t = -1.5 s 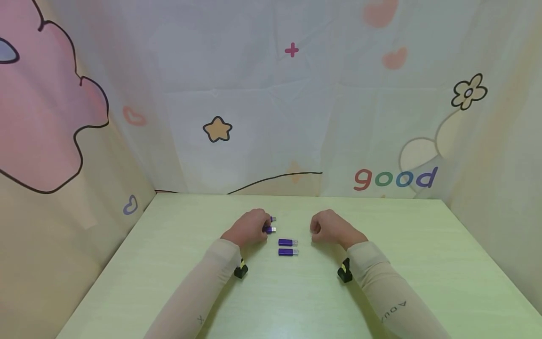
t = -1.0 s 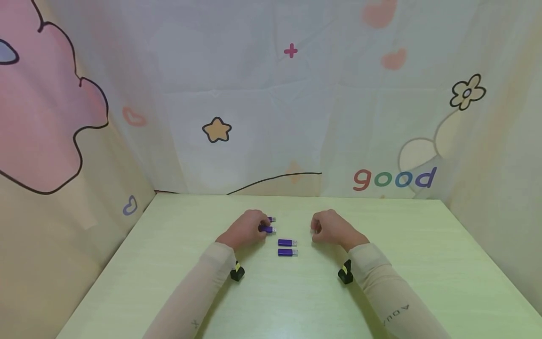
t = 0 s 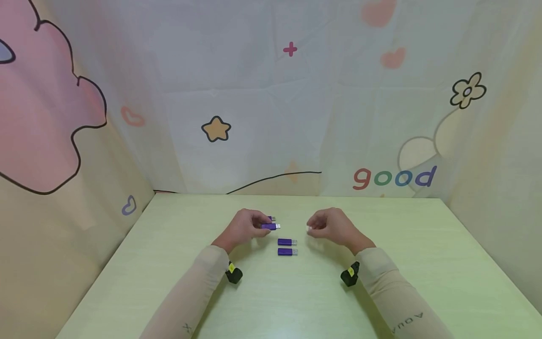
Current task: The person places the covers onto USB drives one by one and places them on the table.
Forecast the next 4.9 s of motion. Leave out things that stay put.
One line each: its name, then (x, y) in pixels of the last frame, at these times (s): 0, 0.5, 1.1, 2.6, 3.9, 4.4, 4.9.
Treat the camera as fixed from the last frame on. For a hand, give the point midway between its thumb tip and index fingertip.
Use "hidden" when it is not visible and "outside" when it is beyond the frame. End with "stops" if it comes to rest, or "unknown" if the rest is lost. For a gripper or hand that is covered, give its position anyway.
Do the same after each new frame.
purple USB drive: (270, 226) (275, 226) (281, 228) (285, 230) stops
clear USB cover: (309, 228) (306, 226) (303, 228) (297, 230) stops
left hand: (272, 225) (277, 226) (282, 228) (287, 229) stops
right hand: (307, 227) (305, 224) (301, 226) (296, 228) stops

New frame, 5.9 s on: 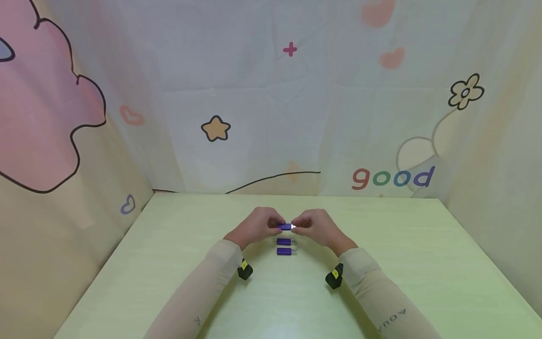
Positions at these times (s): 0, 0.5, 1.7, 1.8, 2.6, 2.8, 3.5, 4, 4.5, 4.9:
left hand: (284, 226) (283, 228) (282, 230) (282, 230) (281, 230) (281, 230) (275, 215) (269, 214) stops
right hand: (291, 225) (291, 227) (291, 230) (291, 230) (291, 231) (291, 230) (300, 217) (307, 217) stops

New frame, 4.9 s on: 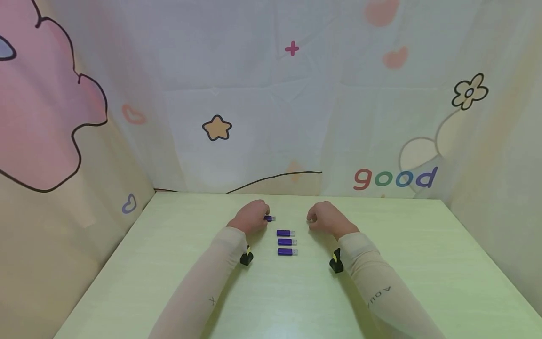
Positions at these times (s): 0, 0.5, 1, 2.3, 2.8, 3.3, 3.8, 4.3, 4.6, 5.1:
purple USB drive: (268, 218) (268, 218) (266, 220) (268, 214) (274, 215) (279, 217) (282, 220) (284, 221) stops
clear USB cover: (310, 219) hidden hidden (312, 221) (306, 217) (302, 218) (299, 220) stops
left hand: (267, 216) (266, 217) (264, 220) (271, 215) (276, 215) (281, 216) (282, 218) (285, 219) stops

